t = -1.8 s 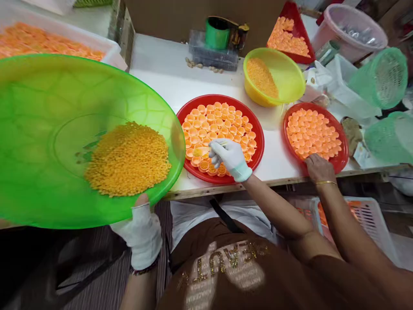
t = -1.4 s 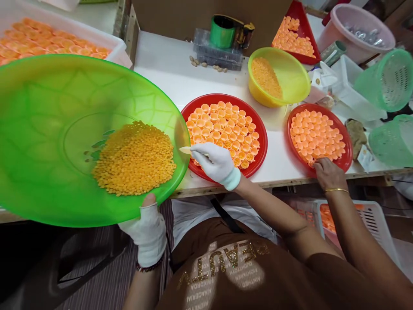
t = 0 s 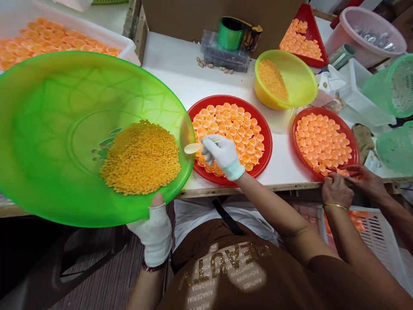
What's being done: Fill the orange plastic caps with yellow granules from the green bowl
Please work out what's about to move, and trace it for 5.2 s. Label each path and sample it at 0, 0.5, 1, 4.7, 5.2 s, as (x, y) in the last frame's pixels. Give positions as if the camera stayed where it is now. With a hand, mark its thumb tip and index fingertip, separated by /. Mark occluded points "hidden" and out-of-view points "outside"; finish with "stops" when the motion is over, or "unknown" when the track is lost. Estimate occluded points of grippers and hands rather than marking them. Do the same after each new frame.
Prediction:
green plastic bowl of yellow granules: (89, 139) (91, 138) (94, 137) (112, 135) (102, 132)
small pale plastic spoon: (194, 148) (194, 149) (216, 143) (242, 137) (189, 155)
left hand: (162, 194)/(141, 190) (162, 193)/(142, 189) (163, 193)/(136, 186) (172, 190)/(146, 182) (173, 192)/(144, 183)
right hand: (203, 140)/(201, 144) (205, 139)/(204, 144) (221, 142)/(218, 143) (247, 132)/(244, 134) (194, 152)/(193, 155)

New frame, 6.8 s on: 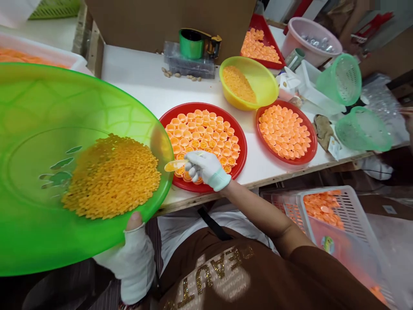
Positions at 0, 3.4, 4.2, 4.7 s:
green plastic bowl of yellow granules: hidden hidden (162, 100) (190, 104)
small pale plastic spoon: (176, 164) (238, 140) (239, 140) (230, 137)
right hand: (185, 153)/(187, 159) (248, 135)/(242, 138) (245, 135)/(240, 138) (235, 135)/(231, 137)

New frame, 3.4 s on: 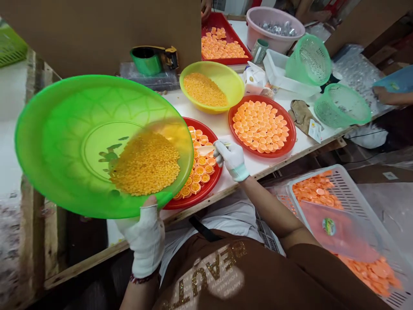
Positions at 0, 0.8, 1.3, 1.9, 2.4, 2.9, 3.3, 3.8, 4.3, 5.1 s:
green plastic bowl of yellow granules: hidden (110, 134) (142, 130) (135, 130) (154, 131) (145, 131) (136, 130) (162, 130) (129, 130) (131, 127)
small pale plastic spoon: (206, 150) (211, 148) (198, 149) (217, 153) (207, 149) (213, 148) (218, 149) (199, 153) (214, 141) (200, 146)
right hand: (215, 143)/(212, 147) (215, 142)/(212, 145) (202, 146)/(199, 148) (222, 147)/(220, 151) (211, 147)/(207, 149) (220, 140)/(219, 145) (223, 148)/(220, 149) (202, 147)/(201, 151) (221, 136)/(219, 140) (206, 139)/(206, 143)

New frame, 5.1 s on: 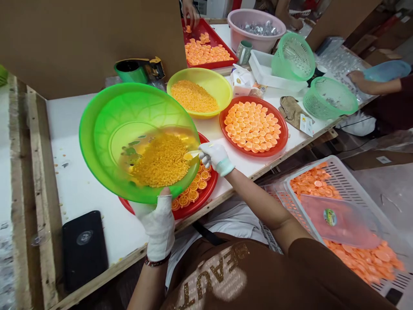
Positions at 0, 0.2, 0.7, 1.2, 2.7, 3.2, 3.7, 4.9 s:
green plastic bowl of yellow granules: (119, 145) (119, 144) (123, 140) hidden hidden (125, 136) hidden (71, 153)
small pale plastic spoon: (193, 154) (202, 142) (195, 141) (185, 152) (193, 137) (178, 156) (187, 141) (185, 150)
right hand: (198, 146)/(199, 150) (207, 136)/(207, 140) (200, 139)/(197, 140) (191, 143)/(193, 148) (197, 132)/(195, 135) (181, 149)/(180, 153) (193, 136)/(192, 139) (188, 143)/(188, 148)

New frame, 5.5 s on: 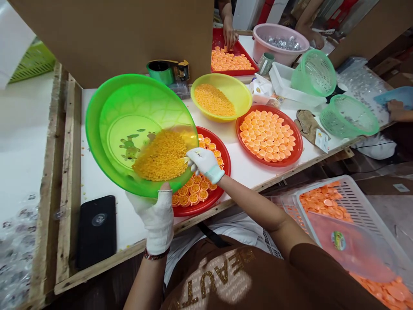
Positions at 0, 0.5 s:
green plastic bowl of yellow granules: (142, 136) (92, 143)
small pale plastic spoon: (187, 159) (193, 152)
left hand: (171, 183)/(139, 174) (146, 190)/(105, 184)
right hand: (187, 153)/(187, 158) (197, 146)/(196, 151)

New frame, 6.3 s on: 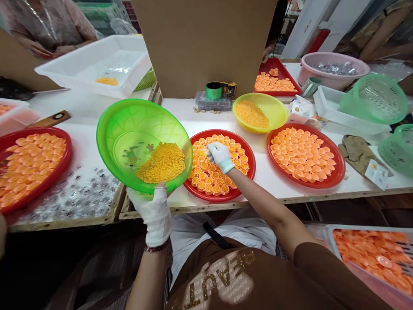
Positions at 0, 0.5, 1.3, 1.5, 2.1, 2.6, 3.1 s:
green plastic bowl of yellow granules: (145, 146) (154, 141) (131, 146) (135, 144) (142, 144) (131, 145) (140, 145)
small pale plastic spoon: (205, 152) (197, 151) (197, 158) (200, 154) (189, 155) (196, 150) (183, 162)
left hand: (166, 182)/(140, 174) (172, 177)/(145, 167) (156, 181)/(131, 177) (160, 181)/(134, 174) (164, 181)/(136, 174) (157, 181)/(130, 175) (164, 182)/(135, 176)
right hand: (207, 145)/(208, 151) (201, 146)/(200, 152) (203, 153)/(203, 159) (205, 147)/(204, 153) (196, 148)/(195, 151) (199, 147)/(197, 151) (185, 154)/(186, 158)

